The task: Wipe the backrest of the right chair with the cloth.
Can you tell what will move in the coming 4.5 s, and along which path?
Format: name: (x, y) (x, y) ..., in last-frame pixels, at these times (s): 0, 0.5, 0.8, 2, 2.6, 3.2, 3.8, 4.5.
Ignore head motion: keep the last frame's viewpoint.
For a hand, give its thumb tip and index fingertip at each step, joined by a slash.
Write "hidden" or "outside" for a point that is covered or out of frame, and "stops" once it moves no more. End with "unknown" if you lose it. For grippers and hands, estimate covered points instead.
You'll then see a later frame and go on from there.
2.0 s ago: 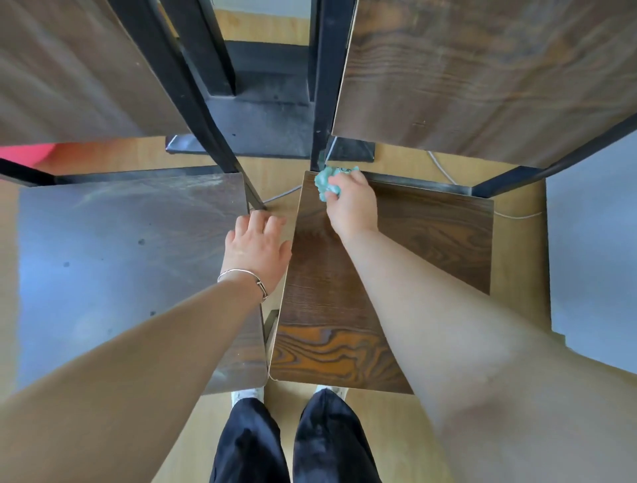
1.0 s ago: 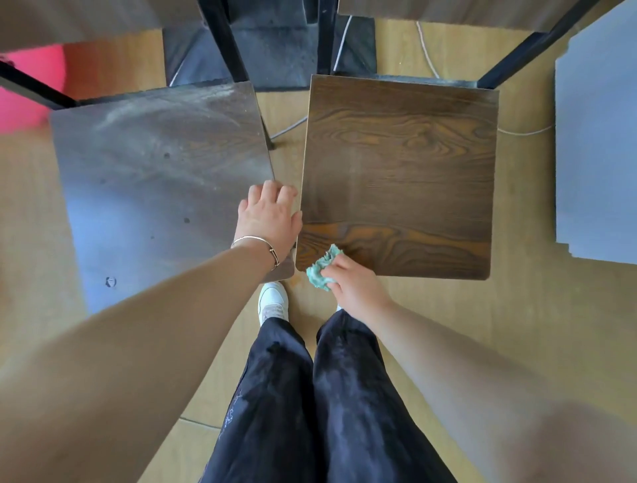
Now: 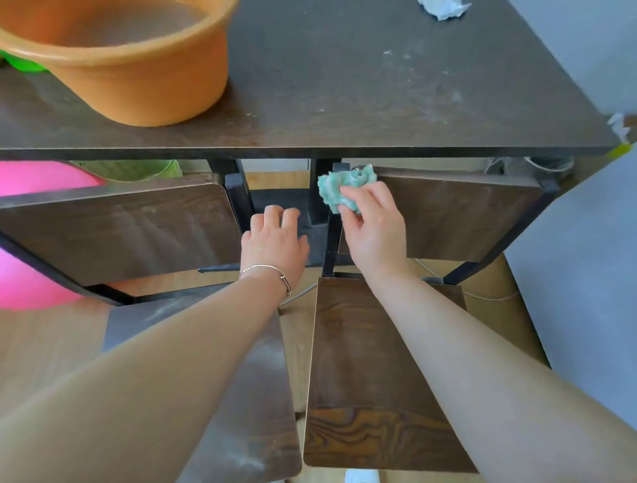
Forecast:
small teal cloth: (344, 186) (325, 239) (323, 254) (397, 174) (431, 176) (452, 204) (465, 223) (517, 196)
left hand: (303, 233)/(293, 210) (300, 244)/(290, 222) (298, 257)/(289, 237) (353, 249)/(344, 225) (373, 250)/(363, 227) (394, 257)/(386, 234) (416, 248)/(408, 225) (431, 247)/(422, 223)
right hand: (345, 207)/(346, 192) (329, 259)/(327, 242) (331, 274)/(329, 263) (404, 190)/(403, 179) (439, 189)/(437, 179) (459, 215)/(454, 213) (472, 233)/(469, 232) (522, 210)/(518, 206)

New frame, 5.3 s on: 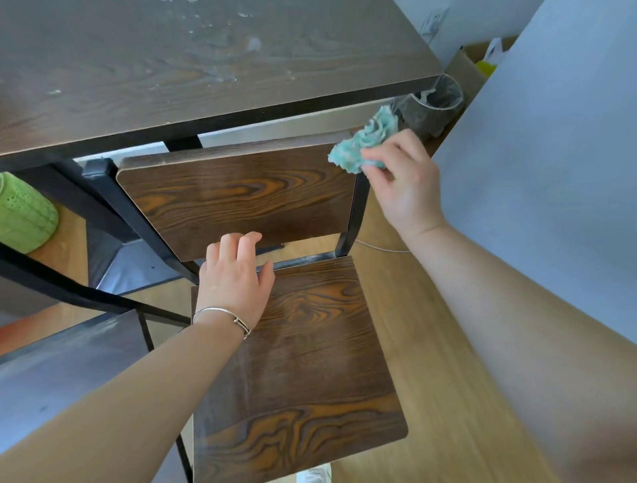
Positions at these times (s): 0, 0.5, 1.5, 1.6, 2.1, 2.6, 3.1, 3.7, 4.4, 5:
small teal cloth: (363, 142) (334, 246) (333, 222) (314, 231) (178, 247) (185, 276) (209, 320) (310, 234) (331, 238) (332, 259)
left hand: (268, 260)/(256, 234) (265, 294)/(255, 272) (224, 288)/(213, 264) (213, 294)/(202, 271) (149, 309)/(136, 288) (138, 321)/(125, 300) (139, 339)/(129, 319) (214, 303)/(200, 278) (295, 276)/(281, 255) (282, 298)/(268, 280)
right hand: (367, 162)/(369, 158) (343, 257)/(341, 252) (335, 231)/(338, 226) (319, 240)/(322, 235) (185, 257)/(187, 249) (194, 286)/(191, 282) (216, 324)/(216, 318) (316, 246)/(317, 235) (345, 245)/(345, 244) (341, 264)/(340, 261)

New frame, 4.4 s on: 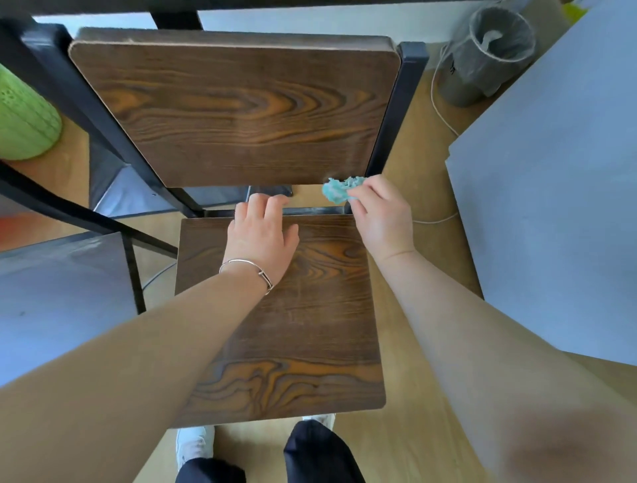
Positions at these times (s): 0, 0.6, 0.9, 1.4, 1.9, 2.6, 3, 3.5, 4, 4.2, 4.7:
small teal cloth: (341, 189) (339, 215) (326, 233) (263, 362) (270, 337) (313, 277) (313, 275) (312, 238) (376, 140) (410, 57) (432, 24)
left hand: (292, 225)/(280, 199) (274, 247)/(263, 225) (262, 271)/(252, 250) (230, 323)/(222, 298) (207, 335)/(199, 308) (222, 311)/(213, 286) (231, 292)/(222, 266) (235, 251)/(223, 216) (264, 156)/(243, 111) (270, 108)/(250, 59) (267, 65)/(245, 11)
right hand: (356, 200)/(356, 198) (348, 222)/(347, 219) (333, 236)/(334, 230) (272, 367)/(271, 360) (279, 351)/(275, 341) (309, 286)/(333, 270) (310, 275)/(325, 270) (305, 242)/(316, 220) (372, 153)/(387, 115) (409, 65)/(430, 36) (426, 24)/outside

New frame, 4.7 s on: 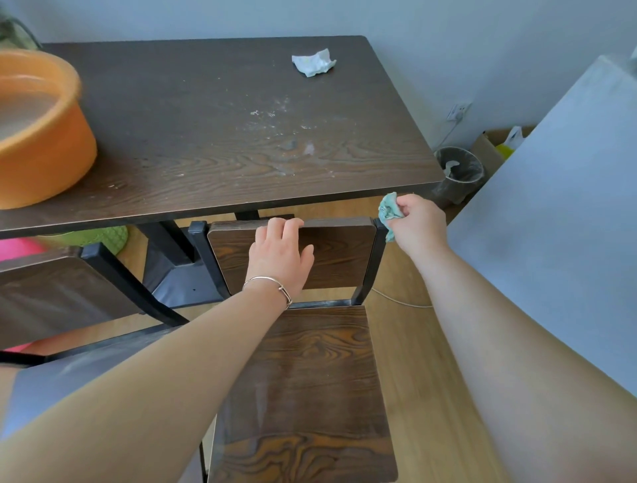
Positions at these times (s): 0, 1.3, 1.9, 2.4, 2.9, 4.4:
small teal cloth: (389, 213) (188, 218) (277, 218) (386, 218) (338, 238) (366, 260)
left hand: (309, 241)/(298, 217) (177, 269)/(164, 246) (220, 270)/(208, 245) (258, 276)/(247, 251) (242, 280)/(233, 257) (277, 298)/(269, 277)
right hand: (386, 215)/(395, 201) (193, 223)/(195, 210) (279, 227)/(284, 210) (390, 224)/(396, 213) (341, 239)/(346, 236) (366, 258)/(375, 256)

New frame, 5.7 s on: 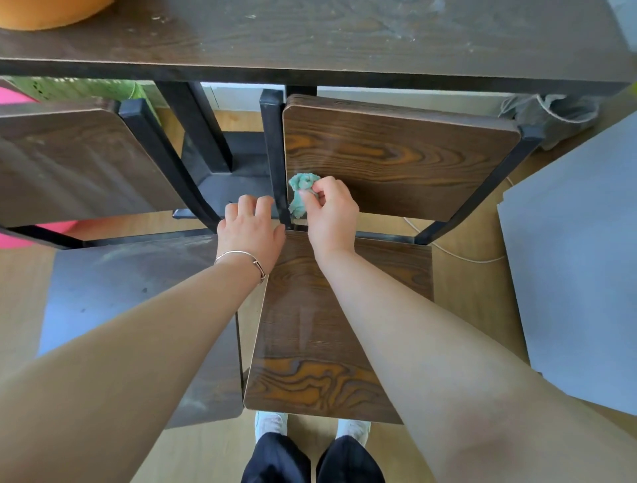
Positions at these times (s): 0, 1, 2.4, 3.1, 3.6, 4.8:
small teal cloth: (302, 191) (449, 223) (374, 270) (384, 280) (385, 284) (382, 264)
left hand: (279, 222)/(267, 200) (327, 243)/(317, 221) (307, 273)/(298, 252) (329, 281)/(321, 260) (333, 285)/(325, 264) (338, 272)/(330, 252)
right hand: (306, 191)/(313, 191) (449, 225)/(458, 224) (367, 279)/(384, 259) (385, 283)/(384, 259) (379, 291)/(396, 280) (376, 273)/(388, 260)

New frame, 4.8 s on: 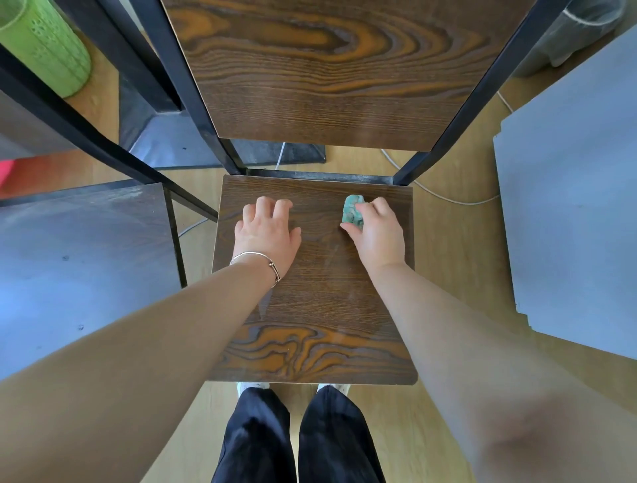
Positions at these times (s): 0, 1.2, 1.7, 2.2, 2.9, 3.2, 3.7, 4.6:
small teal cloth: (352, 211) (365, 176) (361, 175) (358, 176) (255, 172) (251, 170) (252, 201) (243, 272)
left hand: (296, 223)/(285, 199) (318, 201)/(309, 179) (319, 195)/(310, 173) (300, 201)/(293, 179) (245, 201)/(236, 183) (232, 202)/(221, 184) (218, 218)/(210, 201) (196, 244)/(188, 224)
right hand: (344, 222)/(359, 206) (376, 187)/(373, 170) (371, 182)/(370, 166) (370, 176)/(366, 167) (259, 169)/(259, 166) (258, 163)/(254, 161) (258, 209)/(257, 200) (254, 276)/(247, 269)

